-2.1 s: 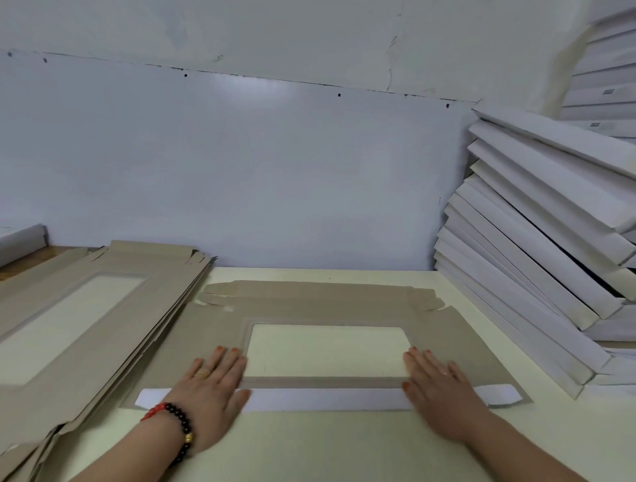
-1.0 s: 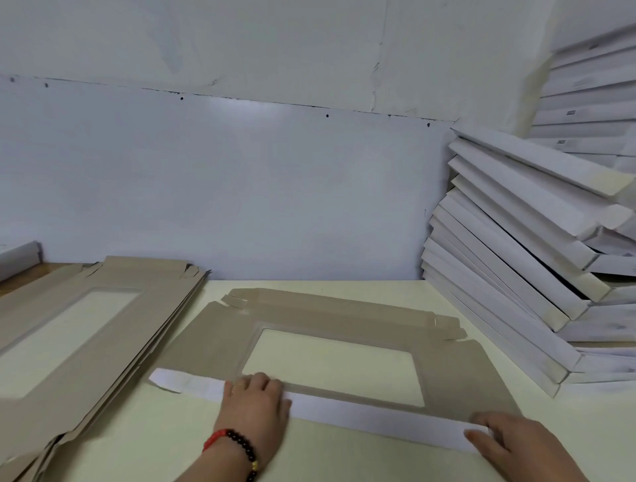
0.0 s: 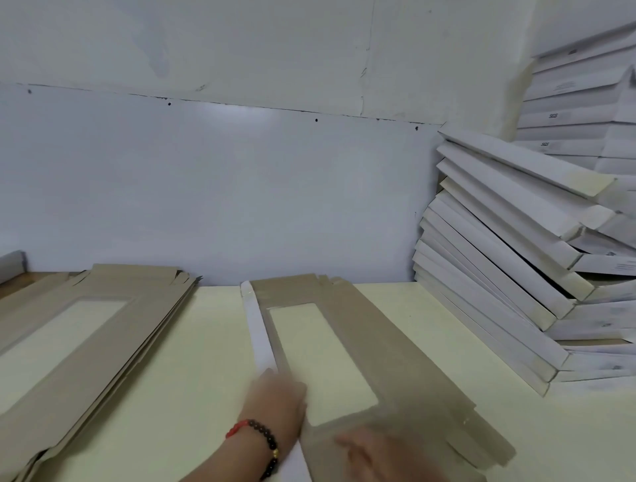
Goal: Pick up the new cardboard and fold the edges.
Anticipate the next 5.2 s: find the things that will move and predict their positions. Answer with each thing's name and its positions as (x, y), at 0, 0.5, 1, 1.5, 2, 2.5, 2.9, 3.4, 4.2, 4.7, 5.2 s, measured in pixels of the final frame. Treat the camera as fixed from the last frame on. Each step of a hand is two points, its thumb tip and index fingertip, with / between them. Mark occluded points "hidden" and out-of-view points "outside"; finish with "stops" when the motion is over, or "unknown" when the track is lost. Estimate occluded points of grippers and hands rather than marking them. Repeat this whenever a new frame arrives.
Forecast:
brown cardboard box blank with window: (320, 360) (310, 369) (320, 364) (329, 355) (324, 364) (322, 361) (320, 361) (321, 358) (327, 362) (327, 364) (327, 368)
left hand: (304, 394)/(303, 381) (253, 395)/(283, 380) (279, 383)/(287, 374) (299, 438)/(310, 405) (238, 432)/(242, 428) (274, 395)/(258, 393) (265, 402)/(270, 386) (276, 397)/(266, 360) (250, 428)/(243, 363) (269, 419)/(264, 388) (298, 440)/(295, 432)
right hand: (367, 422)/(340, 422) (421, 407)/(395, 418) (371, 443)/(342, 416) (316, 420)/(313, 408) (403, 412)/(381, 413) (348, 388)/(367, 385) (335, 382)/(340, 366) (329, 394)/(327, 360) (428, 401)/(434, 342) (409, 409)/(402, 382) outside/(342, 469)

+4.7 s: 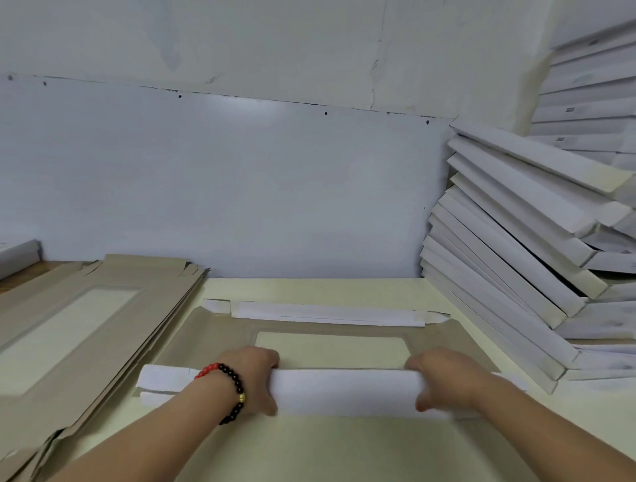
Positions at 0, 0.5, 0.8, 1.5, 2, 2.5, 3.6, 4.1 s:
left hand: (276, 407)/(271, 378) (304, 429)/(301, 421) (270, 422)/(260, 425) (306, 396)/(294, 379) (252, 398)/(251, 365) (212, 404)/(232, 388) (295, 397)/(291, 362) (236, 389)/(236, 355)
right hand: (414, 402)/(408, 376) outside/(346, 458) (376, 470)/(377, 438) (315, 387)/(317, 360) (395, 402)/(392, 366) (472, 406)/(453, 390) (302, 404)/(300, 366) (407, 387)/(402, 354)

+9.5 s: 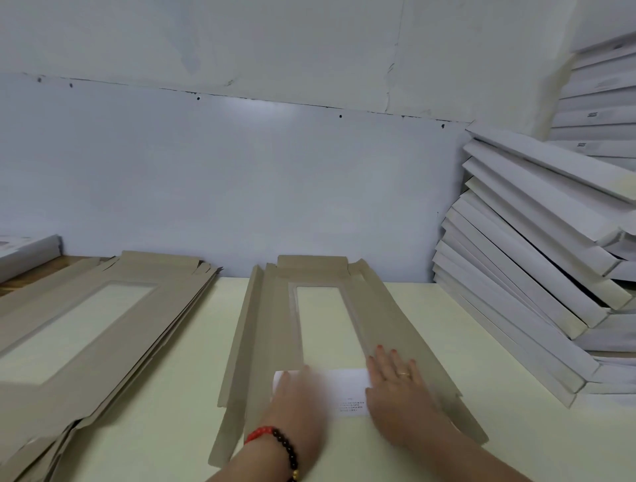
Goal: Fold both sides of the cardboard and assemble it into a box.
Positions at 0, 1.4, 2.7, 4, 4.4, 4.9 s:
left hand: (310, 407)/(323, 378) (307, 411)/(272, 358) (321, 440)/(326, 421) (321, 405)/(311, 367) (298, 402)/(287, 365) (278, 407)/(289, 369)
right hand: (369, 384)/(371, 351) (408, 380)/(394, 370) outside/(390, 467) (322, 448)/(323, 415) (365, 403)/(360, 365) (420, 400)/(411, 364)

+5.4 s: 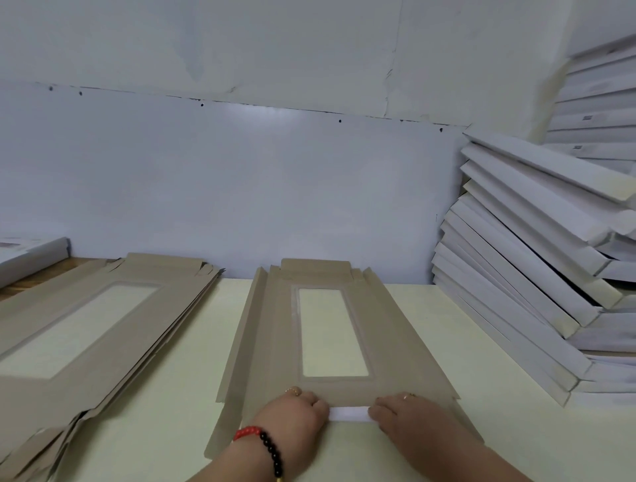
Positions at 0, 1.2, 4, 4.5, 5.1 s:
left hand: (309, 414)/(323, 401) (317, 415)/(289, 372) (341, 412)/(353, 390) outside/(304, 457) (306, 440)/(306, 410)
right hand: (400, 475)/(386, 443) (345, 397)/(347, 360) (378, 428)/(390, 446) (407, 417)/(393, 464) (357, 470)/(379, 471)

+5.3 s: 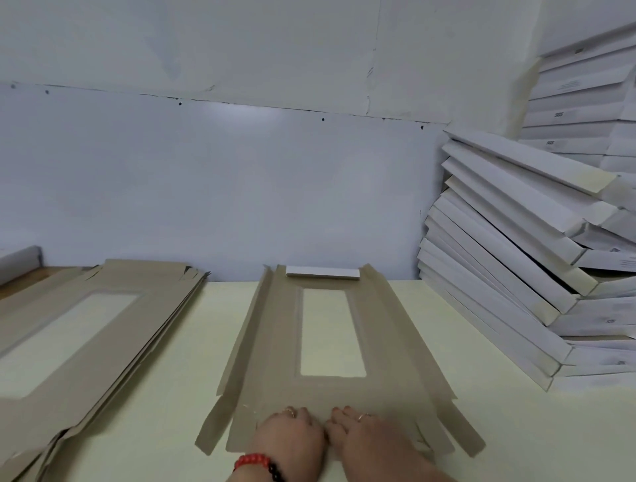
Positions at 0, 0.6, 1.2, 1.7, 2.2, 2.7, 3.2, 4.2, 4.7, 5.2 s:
left hand: (309, 432)/(306, 416) (306, 400)/(306, 396) (310, 385)/(310, 362) (272, 388)/(277, 362) (306, 398)/(282, 348) (303, 415)/(302, 409) (308, 431)/(301, 432) (307, 410)/(293, 399) (292, 447)/(294, 450) (326, 405)/(327, 399)
right hand: (350, 475)/(347, 467) (343, 406)/(346, 391) (317, 405)/(318, 383) (376, 386)/(376, 349) (375, 380)/(392, 343) (386, 416)/(392, 418) (370, 426)/(360, 407) (384, 391)/(388, 392) (398, 399)/(388, 411) (351, 433)/(359, 426)

